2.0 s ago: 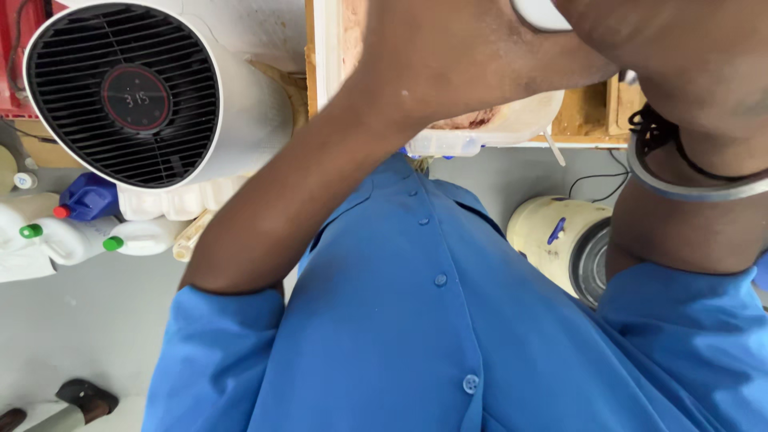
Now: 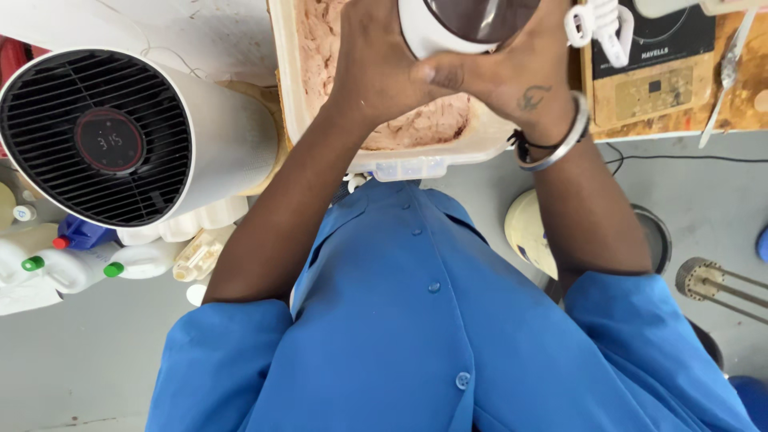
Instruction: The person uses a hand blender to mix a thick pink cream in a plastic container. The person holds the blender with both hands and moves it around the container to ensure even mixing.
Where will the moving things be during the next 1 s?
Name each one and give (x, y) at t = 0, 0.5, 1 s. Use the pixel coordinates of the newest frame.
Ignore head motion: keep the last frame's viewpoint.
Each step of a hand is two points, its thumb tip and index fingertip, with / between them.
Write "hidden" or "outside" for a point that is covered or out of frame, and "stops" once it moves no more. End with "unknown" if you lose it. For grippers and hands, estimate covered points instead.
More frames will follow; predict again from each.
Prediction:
brown and white hand blender: (468, 18) (415, 7) (388, 10)
left hand: (466, 69)/outside (429, 54)/outside (407, 58)/outside
right hand: (421, 65)/outside (368, 83)/outside (345, 81)/(362, 8)

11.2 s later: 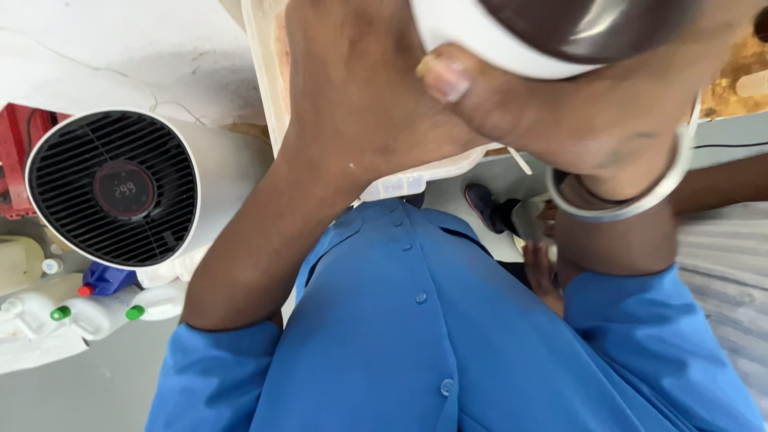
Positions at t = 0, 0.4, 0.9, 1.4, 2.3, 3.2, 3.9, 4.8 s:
brown and white hand blender: (564, 24) (418, 28) (333, 16) (317, 16) (329, 39) outside outside outside
left hand: (497, 96)/outside (441, 96)/outside (368, 59)/outside (363, 82)/(292, 3) (365, 105)/(288, 7) (360, 64)/outside (351, 27)/outside (419, 11)/outside
right hand: (484, 86)/outside (374, 96)/outside (309, 122)/(305, 25) (296, 128)/outside (295, 143)/outside (291, 79)/outside (282, 62)/outside (346, 30)/outside

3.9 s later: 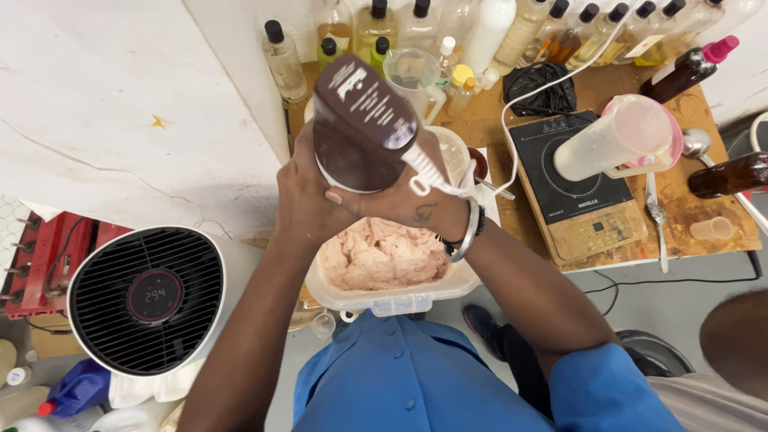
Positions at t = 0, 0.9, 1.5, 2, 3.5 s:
brown and white hand blender: (362, 134) (426, 112) (447, 125) (487, 144) (359, 162)
left hand: (377, 177)/(320, 113) (424, 171)/(354, 87) (456, 197)/(404, 112) (464, 221)/(412, 126) (380, 226)/(332, 162)
right hand: (332, 201)/(345, 123) (378, 185)/(411, 100) (401, 188)/(433, 126) (422, 217)/(481, 137) (326, 225)/(350, 158)

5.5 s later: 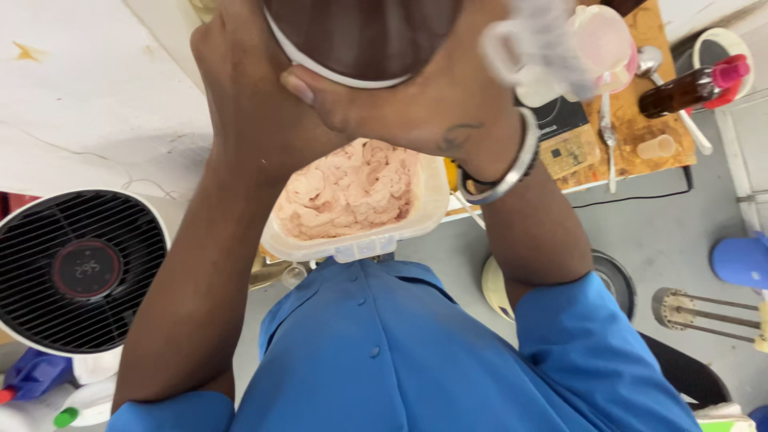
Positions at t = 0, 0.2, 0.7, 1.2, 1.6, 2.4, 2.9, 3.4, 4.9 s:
brown and white hand blender: (360, 30) (362, 40) (379, 70) (376, 65) (380, 70) (379, 75) (382, 78) stops
left hand: (369, 71)/outside (393, 85)/(322, 5) (403, 130)/(354, 57) (400, 130)/(350, 58) (402, 137)/(350, 56) (401, 143)/(350, 59) (402, 146)/(350, 59) (400, 145)/(349, 64) (398, 153)/(350, 63)
right hand: (324, 90)/outside (319, 102)/(355, 1) (343, 82)/(362, 11) (333, 64)/(351, 19) (335, 69)/(349, 11) (334, 75)/(349, 19) (335, 78)/(349, 21) (335, 79)/(349, 23) (331, 86)/(343, 30)

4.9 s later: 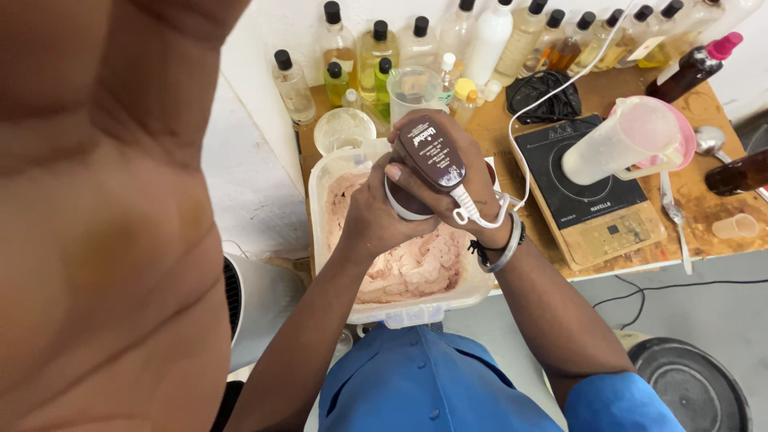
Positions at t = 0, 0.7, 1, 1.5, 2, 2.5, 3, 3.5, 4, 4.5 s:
right hand: (387, 173)/(397, 134) (374, 177)/(384, 138) (384, 178)/(391, 144) (387, 179)/(392, 145) (400, 205)/(418, 152) (407, 226)/(429, 161) (400, 202)/(416, 126) (389, 193)/(398, 141) (391, 189)/(400, 138) (396, 192)/(407, 144)

